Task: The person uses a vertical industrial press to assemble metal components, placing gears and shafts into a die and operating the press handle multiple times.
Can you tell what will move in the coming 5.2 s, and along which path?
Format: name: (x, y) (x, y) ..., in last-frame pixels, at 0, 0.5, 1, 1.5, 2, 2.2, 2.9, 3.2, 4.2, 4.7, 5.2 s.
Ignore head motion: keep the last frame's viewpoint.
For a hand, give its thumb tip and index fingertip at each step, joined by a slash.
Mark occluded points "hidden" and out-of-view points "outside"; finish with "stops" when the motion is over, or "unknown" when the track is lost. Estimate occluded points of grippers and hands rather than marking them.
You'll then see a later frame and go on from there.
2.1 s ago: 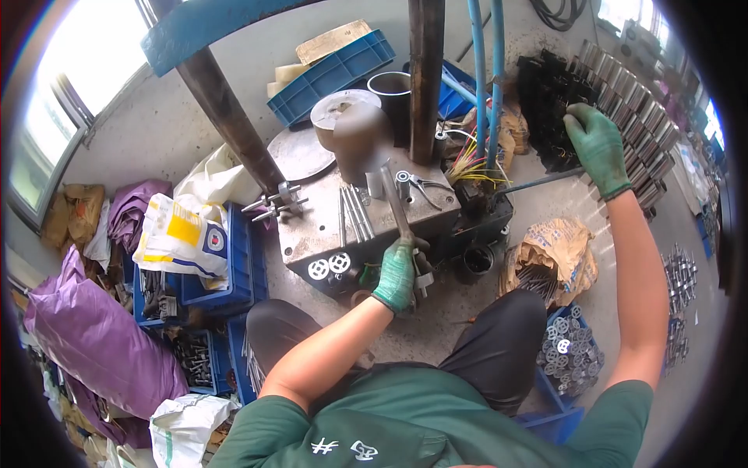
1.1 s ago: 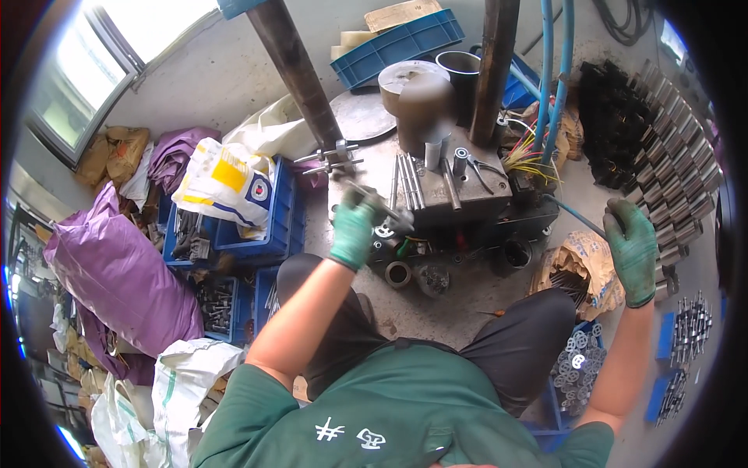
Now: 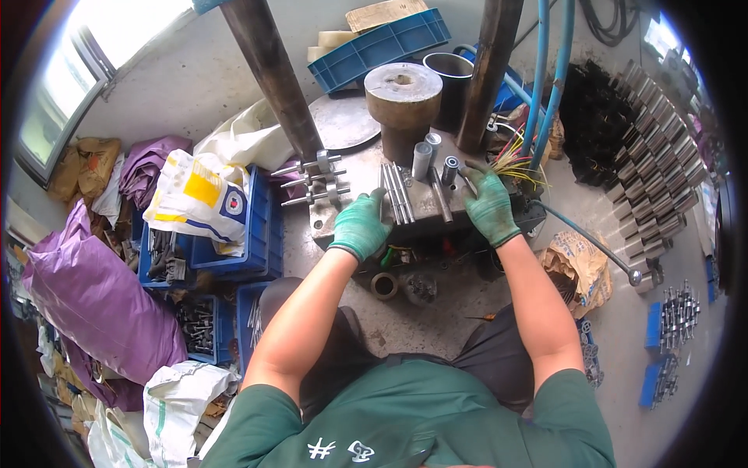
slim steel shaft: (381, 187) (368, 192) (443, 225) (445, 229) (450, 230) (446, 229) (459, 213) (402, 232) (426, 268) (438, 284) (463, 245)
round slotted metal rotor: (373, 244) (373, 244) (373, 244) (373, 244) (373, 244) (373, 244) (373, 244) (373, 244) (371, 242) (435, 244) (461, 196)
small ball bearing: hidden (448, 168) (450, 189) (454, 201) (457, 206) (455, 208) (458, 209) hidden hidden hidden hidden
left hand: (388, 219)/(380, 191) (362, 201)/(376, 201) (435, 261)/(443, 250) (438, 260)/(442, 251) (440, 263)/(446, 248) (435, 261)/(440, 246) (430, 255)/(433, 245) (368, 256)/(377, 259) (360, 237)/(364, 237) (409, 264)/(413, 254) (469, 272)/(476, 264)
right hand: (465, 188)/(464, 170) (451, 179)/(451, 161) (456, 195)/(448, 181) (470, 194)/(459, 182) (464, 200)/(448, 195) (465, 202)/(447, 193) (459, 205)/(448, 194) (411, 236)/(407, 221) (380, 261)/(382, 230) (435, 255)/(438, 235) (455, 211)/(471, 179)

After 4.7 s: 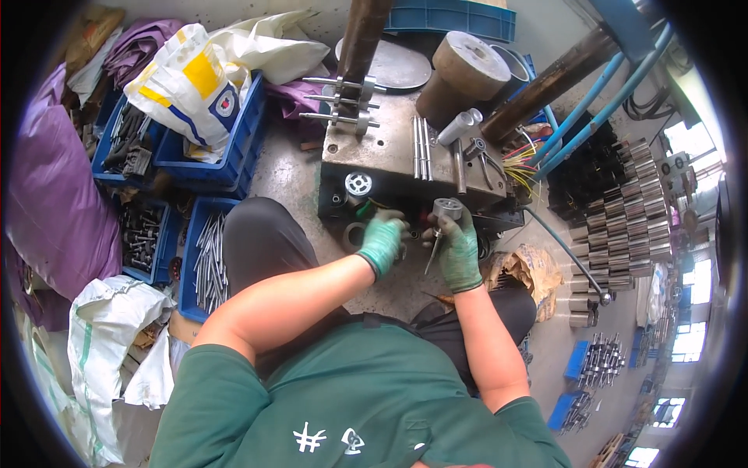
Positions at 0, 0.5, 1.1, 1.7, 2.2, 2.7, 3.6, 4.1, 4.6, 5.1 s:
blue press lever with ball knob: (569, 252) (569, 252) (569, 252) (569, 252) (563, 242) (575, 231) (576, 206) (563, 250) (544, 259) (545, 261)
dark steel pressing sleeve: (458, 167) (458, 167) (461, 170) (461, 174) (457, 173) (466, 104) outside outside outside outside
slim steel shaft: (435, 249) (468, 220) (467, 233) (463, 221) (451, 223) (465, 162) (473, 26) (475, 20) (481, 25) (485, 26)
round slotted metal rotor: (446, 209) (495, 174) (514, 67) (486, 52) stops
small ball bearing: hidden hidden (467, 229) (464, 207) (454, 208) (467, 144) (480, 10) (479, 12) (486, 16) (489, 16)
left hand: (400, 222)/(404, 213) (459, 247)/(464, 242) (470, 252)/(471, 251) (462, 230)/(461, 215) (455, 227)/(450, 196) (466, 168)/(477, 138) (481, 22)/(485, 7) (483, 30)/(479, 22) (489, 30)/(484, 33) (490, 32)/(485, 34)
right hand: (442, 220)/(444, 202) (481, 186)/(502, 164) (506, 73)/(521, 58) (489, 57)/(499, 46) (582, 258)/(586, 240) (615, 223)/(626, 213) (623, 179)/(622, 172) (588, 278)/(589, 258) (547, 313)/(546, 315) (552, 311)/(553, 311)

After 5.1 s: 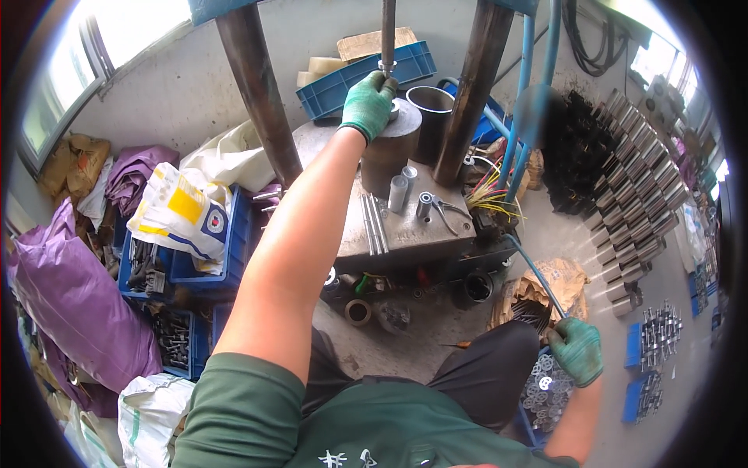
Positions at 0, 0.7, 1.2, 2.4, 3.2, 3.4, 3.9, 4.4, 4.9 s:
blue press lever with ball knob: (541, 281) (546, 273) (545, 267) (543, 273) (543, 276) (545, 265) (562, 209) (563, 209) (570, 239)
dark steel pressing sleeve: (388, 30) (389, 38) (389, 45) (387, 54) (386, 55) (388, 55) (383, 52) (477, 165) (417, 235)
slim steel shaft: (388, 78) (390, 81) (390, 84) hidden hidden hidden hidden hidden (421, 291)
round slotted metal rotor: (393, 110) (393, 110) (393, 110) (393, 110) (393, 110) (393, 110) (391, 107) (412, 213) (425, 301)
left hand: (394, 82)/(393, 85) (396, 82)/(396, 88) (399, 79)/(396, 83) (387, 74)/(389, 83) (386, 78)/(389, 83) (388, 77)/(390, 80) (389, 80)/(389, 77) (434, 165)/(442, 143) (421, 264)/(430, 273)
right hand: (553, 334)/(557, 333) (564, 326)/(562, 315) (574, 314)/(568, 301) (563, 327)/(560, 321) (563, 332)/(557, 325) (575, 312)/(569, 299) (588, 138)/(594, 137) (578, 138)/(591, 139) (596, 202)/(602, 195)

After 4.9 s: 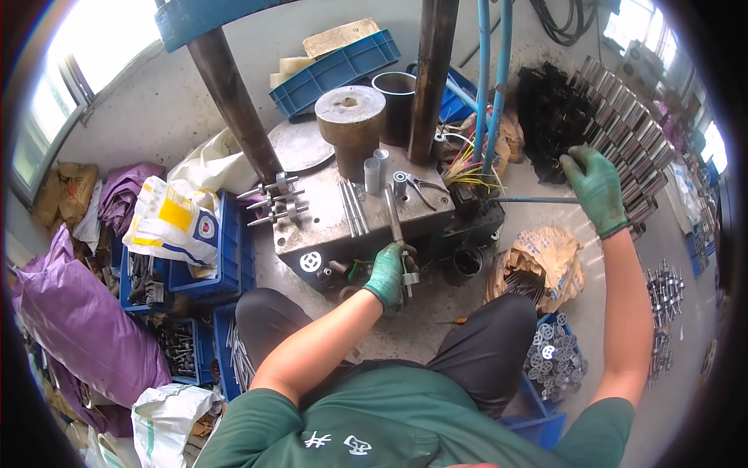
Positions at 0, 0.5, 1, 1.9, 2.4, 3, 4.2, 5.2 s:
blue press lever with ball knob: (547, 200) (542, 228) stops
slim steel shaft: (406, 269) (406, 282) (294, 212) (270, 206) stops
slim steel shaft: (347, 209) (347, 209) (347, 209) (347, 209) (337, 203) (376, 230) (386, 246) (389, 229)
round slotted metal rotor: (410, 278) (413, 303) (316, 217) (284, 200) stops
small ball bearing: hidden (406, 275) (359, 253) (264, 207) stops
small ball bearing: hidden hidden hidden (398, 177) (400, 181) (403, 206) (408, 232) (390, 235)
left hand: (401, 242)/(412, 250) (406, 263)/(416, 275) (281, 199)/(280, 199) (267, 220)/(269, 218) (350, 244)/(345, 228) (381, 263)/(387, 253) (387, 277)/(392, 262) (388, 271)/(391, 255)
right hand: (565, 158)/(572, 151) (521, 245)/(526, 222) (418, 249)/(415, 236) (408, 188)/(406, 168) (400, 188)/(398, 176) (411, 209)/(404, 196) (416, 226)/(401, 219) (396, 229)/(383, 232)

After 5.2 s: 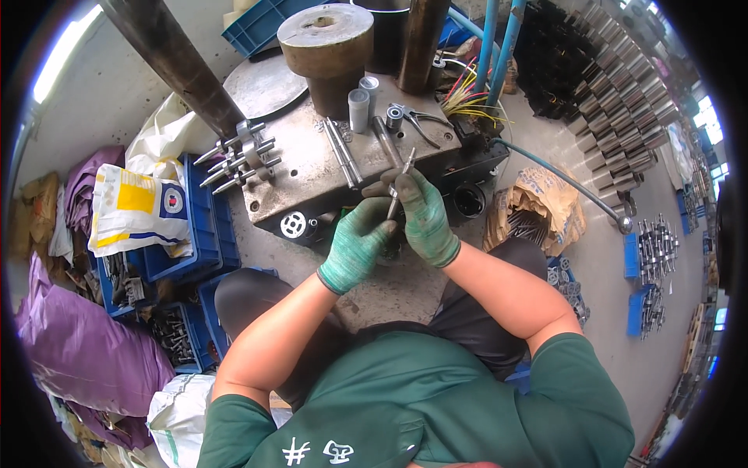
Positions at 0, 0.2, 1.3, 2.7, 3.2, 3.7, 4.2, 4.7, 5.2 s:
blue press lever with ball knob: (567, 178) (567, 178) (567, 178) (558, 172) (575, 183) (563, 118) (559, 124) (555, 169) (542, 187)
dark steel pressing sleeve: (387, 143) (387, 143) (387, 143) (388, 144) (394, 147) outside outside outside outside
slim steel shaft: (400, 185) (407, 186) (473, 156) (417, 205) (410, 203) (313, 19) (315, 1) outside outside
round slotted metal rotor: (293, 225) (293, 225) (341, 15) (330, 17) stops
small ball bearing: (395, 187) (405, 186) (480, 149) (409, 189) (406, 188) (292, 6) outside stops
left hand: (392, 227)/(393, 207) (386, 226)/(387, 212) (339, 50)/(340, 14) (424, 208)/(425, 204) (411, 207)/(409, 192) (310, 12)/outside outside outside outside
right hand: (404, 179)/(384, 181) (412, 172)/(397, 169) (482, 134)/(474, 125) (595, 189)/(597, 171) (623, 176)/(627, 165) (595, 43)/(602, 25) (585, 52)/(605, 39) (594, 184)/(595, 161) (566, 256)/(560, 243)

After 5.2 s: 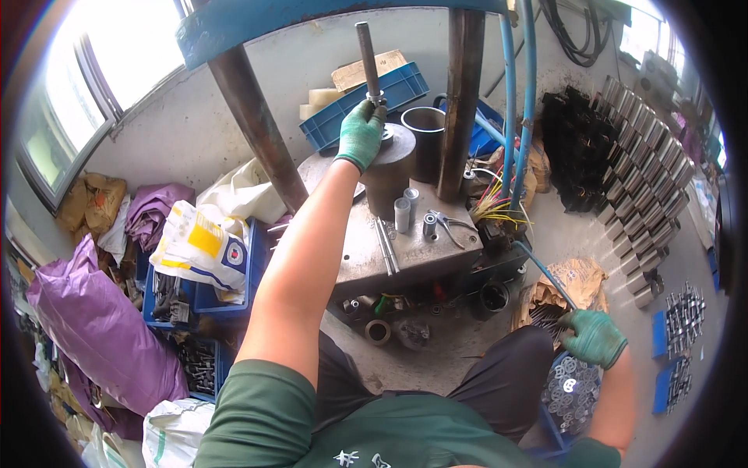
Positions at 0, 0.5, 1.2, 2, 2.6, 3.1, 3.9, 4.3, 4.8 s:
blue press lever with ball knob: (549, 277) (549, 282) (551, 275) (560, 235) (551, 283) (551, 281) (551, 278) (549, 270) (566, 211)
dark steel pressing sleeve: (368, 58) (375, 64) (376, 72) (370, 77) stops
left hand: (383, 109)/(385, 107) (386, 107)/(387, 104) (388, 105)/(391, 105) (364, 98)/(367, 97) (371, 98)/(382, 102) (373, 103)/(382, 103) (375, 108)/(384, 106) (374, 107)/(383, 104) (383, 109)/(385, 105)
right hand: (565, 335)/(562, 325) (561, 332)/(563, 332) (577, 325)/(573, 313) (601, 199)/(601, 182) (566, 341)/(565, 335) (572, 333)/(570, 327) (576, 325)/(571, 316) (581, 313)/(576, 301) (592, 135)/(596, 129)

